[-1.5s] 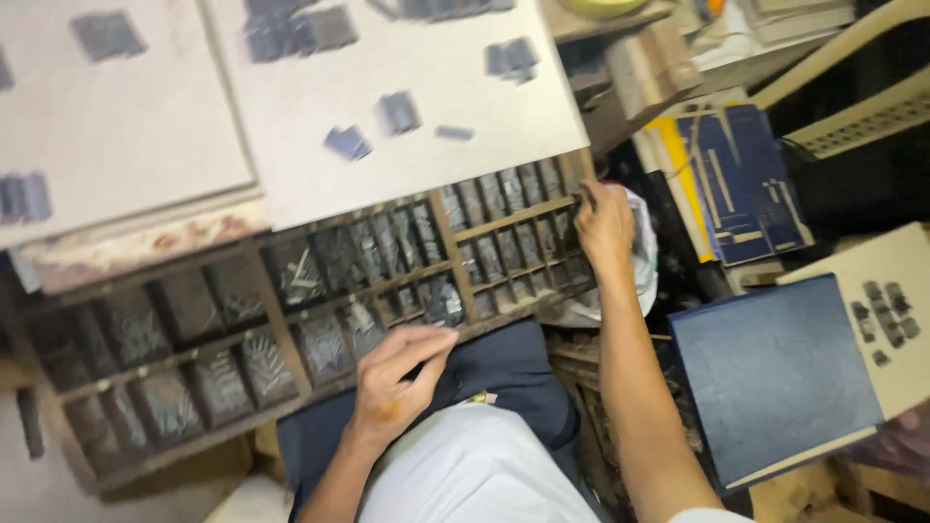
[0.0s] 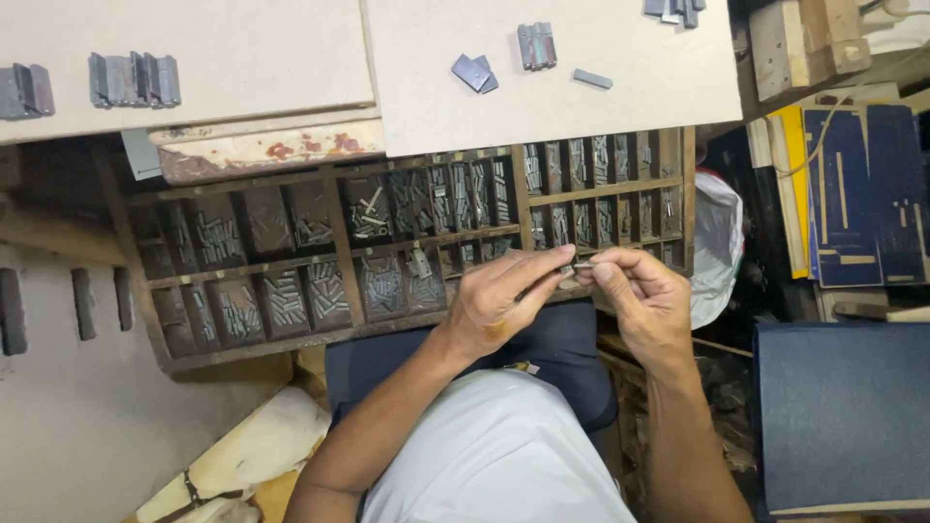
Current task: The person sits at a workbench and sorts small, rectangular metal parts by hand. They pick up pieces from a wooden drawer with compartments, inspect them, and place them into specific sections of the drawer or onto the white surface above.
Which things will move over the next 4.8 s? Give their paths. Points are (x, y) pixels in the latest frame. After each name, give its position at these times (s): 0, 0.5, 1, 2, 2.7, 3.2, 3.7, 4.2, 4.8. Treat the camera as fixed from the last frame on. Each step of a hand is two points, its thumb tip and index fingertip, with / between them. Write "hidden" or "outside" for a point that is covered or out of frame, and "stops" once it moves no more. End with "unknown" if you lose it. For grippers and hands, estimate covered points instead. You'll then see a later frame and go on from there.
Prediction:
small stack of metal type pieces: (565, 272) (555, 275) (545, 283) (518, 281) (514, 283) (516, 288) (516, 293) (501, 299) (523, 298)
left hand: (560, 273)/(573, 252) (553, 281)/(563, 252) (548, 287)/(553, 257) (519, 285)/(519, 255) (517, 286)/(516, 260) (524, 288)/(524, 267) (521, 291)/(521, 266) (509, 302)/(508, 279) (526, 290)/(532, 283)
right hand: (596, 265)/(591, 257) (615, 248)/(591, 251) (679, 176)/(667, 169) (676, 141)/(690, 157) (683, 176)/(695, 180) (674, 164)/(675, 159) (670, 175)/(678, 168) (674, 164)/(678, 160) (573, 257)/(585, 231)

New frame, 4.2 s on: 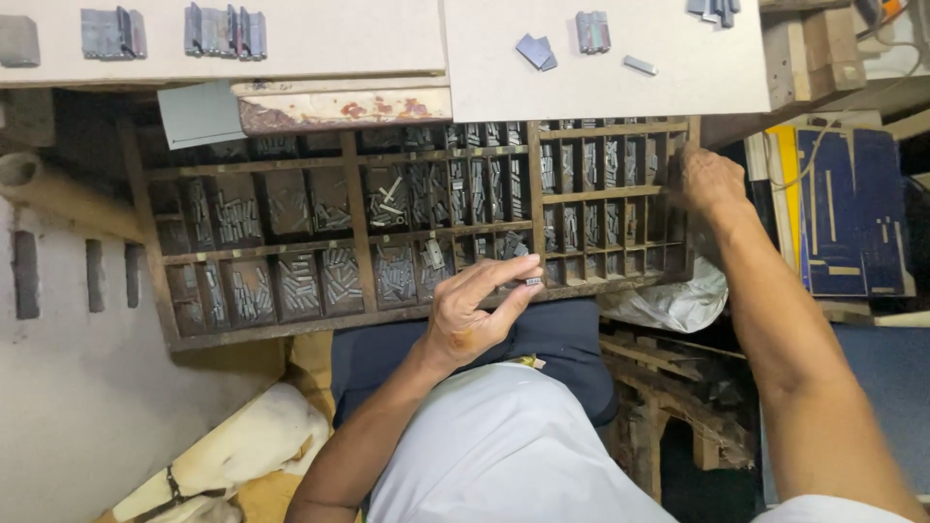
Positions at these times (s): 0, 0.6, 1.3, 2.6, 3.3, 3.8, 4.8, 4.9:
small stack of metal type pieces: (532, 280) (552, 280) (576, 280) (572, 294) (576, 289) (579, 287) (556, 292) (554, 292)
small metal type piece: hidden (589, 245) (605, 273) hidden hidden hidden hidden hidden
left hand: (538, 284)/(541, 260) (554, 274)/(563, 266) (578, 281)/(588, 258) (561, 297)/(578, 278) (560, 292)/(579, 282) (538, 279)/(557, 265) (555, 293)/(562, 266) (555, 293)/(560, 265)
right hand: (681, 173)/(683, 170) (592, 250)/(605, 225) (600, 279)/(599, 268) (578, 296)/(575, 282) (570, 295)/(563, 290) (589, 289)/(584, 271) (571, 296)/(577, 275) (572, 296)/(578, 275)

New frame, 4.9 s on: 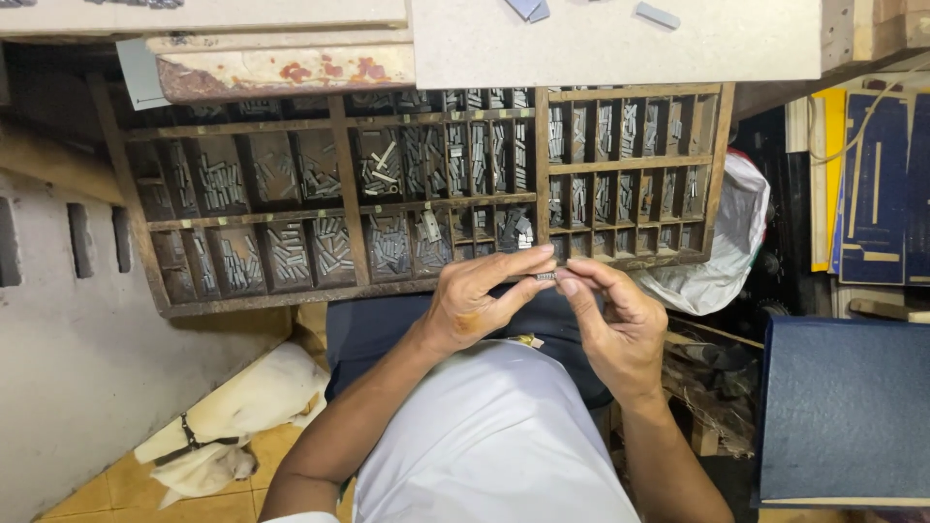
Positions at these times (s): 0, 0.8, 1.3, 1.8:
small stack of metal type pieces: (545, 276) hidden hidden (575, 262)
left hand: (545, 278)/(551, 248) (517, 278)/(529, 269) (521, 267)/(523, 258) (575, 267)/(577, 240)
right hand: (565, 280)/(573, 258) (707, 150)/(702, 131) (676, 152)/(682, 152) (610, 254)/(606, 235)

